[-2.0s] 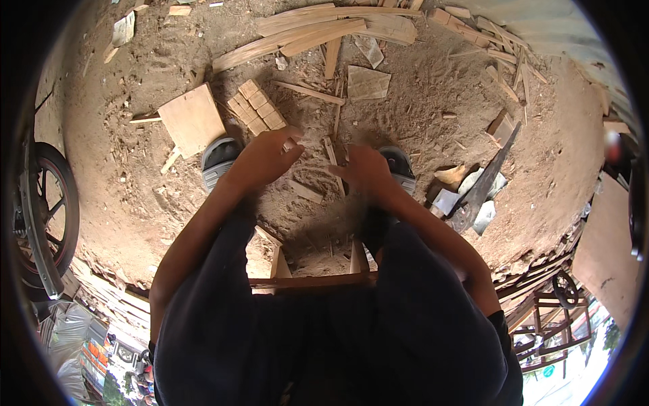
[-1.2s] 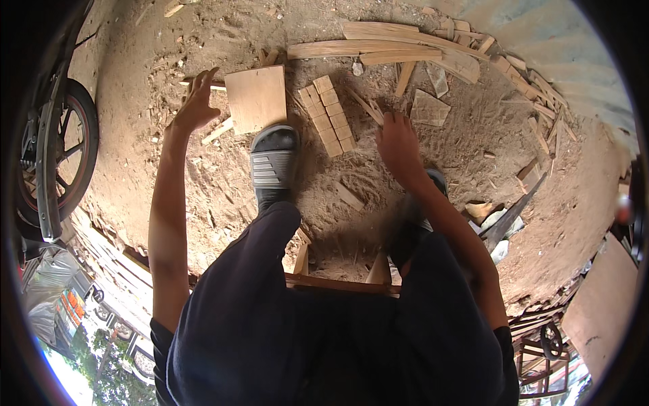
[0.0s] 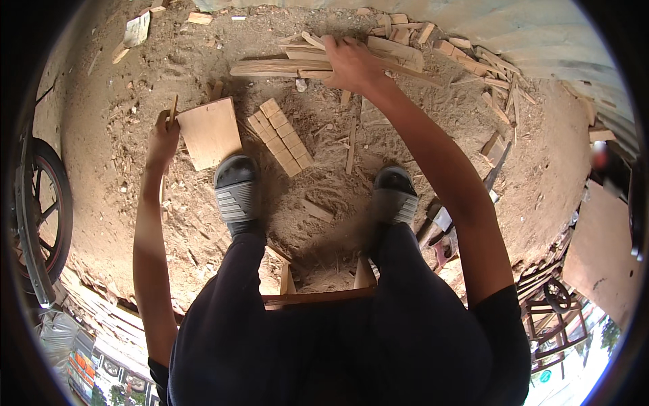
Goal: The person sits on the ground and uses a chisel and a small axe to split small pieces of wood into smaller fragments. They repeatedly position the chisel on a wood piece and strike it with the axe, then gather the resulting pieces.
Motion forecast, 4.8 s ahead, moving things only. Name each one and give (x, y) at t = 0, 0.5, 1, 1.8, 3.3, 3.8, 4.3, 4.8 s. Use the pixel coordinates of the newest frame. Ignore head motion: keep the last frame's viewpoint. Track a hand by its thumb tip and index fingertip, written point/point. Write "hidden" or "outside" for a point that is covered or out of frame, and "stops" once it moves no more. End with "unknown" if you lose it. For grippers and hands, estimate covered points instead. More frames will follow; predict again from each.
square plywood board: (210, 134) (210, 134) (210, 134) (209, 124) (190, 183) stops
bundle of long wooden slats: (319, 63) (488, 115) (491, 54) stops
pale flat wooden stick: (168, 127) (159, 124) (346, 104) hidden hidden hidden hidden hidden
wide wooden plank offcut: (396, 53) (396, 53) (396, 53) (396, 53) (388, 50) (407, 83) (529, 90) (537, 108)
orange-brown wooden slat: (346, 98) (346, 98) (346, 98) (346, 98) (412, 26) (390, 83) (501, 83) (515, 88)
narrow brown wooden strip: (216, 90) (216, 90) (216, 90) (216, 90) (219, 88) (204, 92) (227, 83) (380, 106)
left hand: (176, 116)/(172, 117) (161, 94)/(166, 102) (323, 54)/(342, 72) (226, 120)/(174, 107) (225, 110)/(214, 108) (211, 90)/(204, 93) (227, 73)/(229, 69) (363, 137)/(359, 94)
right hand: (331, 76)/(329, 41) (506, 95)/(494, 94) (338, 169)/(324, 151) (396, 84)/(402, 84) (386, 63)/(403, 31) (398, 103)/(413, 87) (521, 95)/(509, 94) (366, 115)/(347, 117)

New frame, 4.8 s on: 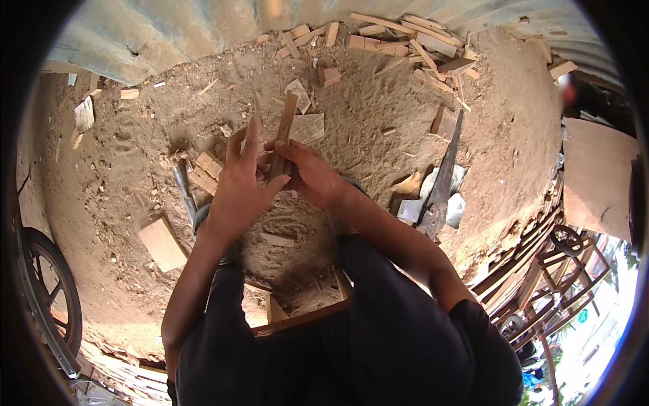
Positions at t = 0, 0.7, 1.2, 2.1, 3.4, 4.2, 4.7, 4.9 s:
handful of small wood scraps: (299, 42) (299, 42) (302, 41) (314, 41) (421, 42) hidden hidden hidden
left hand: (278, 167)/(263, 128) (260, 200)/(252, 173) (261, 203)/(253, 176) (263, 206)/(253, 181) (260, 210)/(251, 186) (268, 213)/(259, 188) stops
right hand: (282, 142)/(269, 149) (316, 71)/(303, 44) (322, 49)/(303, 38) (310, 52)/(306, 43) (385, 32)/(395, 22) (271, 64)/(273, 58) (363, 41)/(359, 30) (368, 46)/(364, 35)

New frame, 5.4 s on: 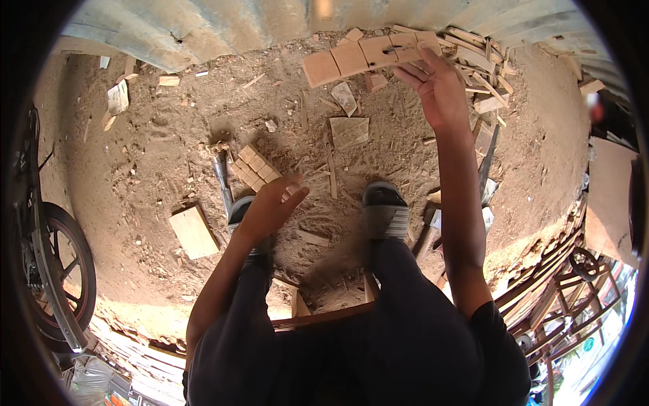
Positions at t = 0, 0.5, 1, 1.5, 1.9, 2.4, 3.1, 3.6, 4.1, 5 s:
square plywood board: (194, 232) (194, 232) (194, 232) (194, 232) (194, 232) (194, 220) (156, 267) hidden hidden hidden
notched wood strip with dark knot: (370, 56) (329, 132) (319, 158) (314, 166) (378, 112) (401, 130) (407, 144) stops
left hand: (305, 192)/(298, 175) (275, 150)/(276, 132) (285, 182)/(276, 159) (280, 183)/(280, 156) (186, 184)/(162, 183) (214, 219)/(173, 215) (207, 231)/(126, 194) unknown
right hand: (422, 47)/(415, 45) (389, 120)/(372, 113) (381, 124)/(365, 126) (350, 158)/(347, 147) (418, 133)/(409, 127) (427, 157)/(423, 152) (421, 195)/(407, 168) unknown

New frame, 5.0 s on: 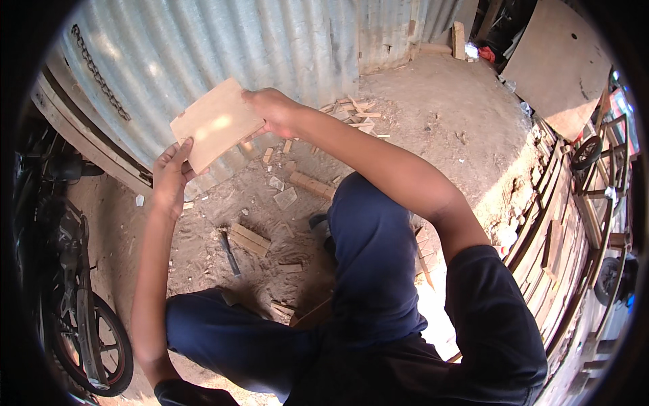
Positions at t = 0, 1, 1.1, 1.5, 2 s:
square plywood board: (217, 124) (236, 154) (259, 156) (341, 157) (372, 180)
left hand: (189, 139)/(197, 143) (218, 177)/(219, 182) (224, 190)/(222, 193) (246, 225)/(243, 220) (250, 175)/(265, 191)
right hand: (239, 96)/(235, 108) (252, 130)/(261, 135) (263, 132)/(275, 136) (348, 143)/(349, 145) (380, 180)/(378, 184)

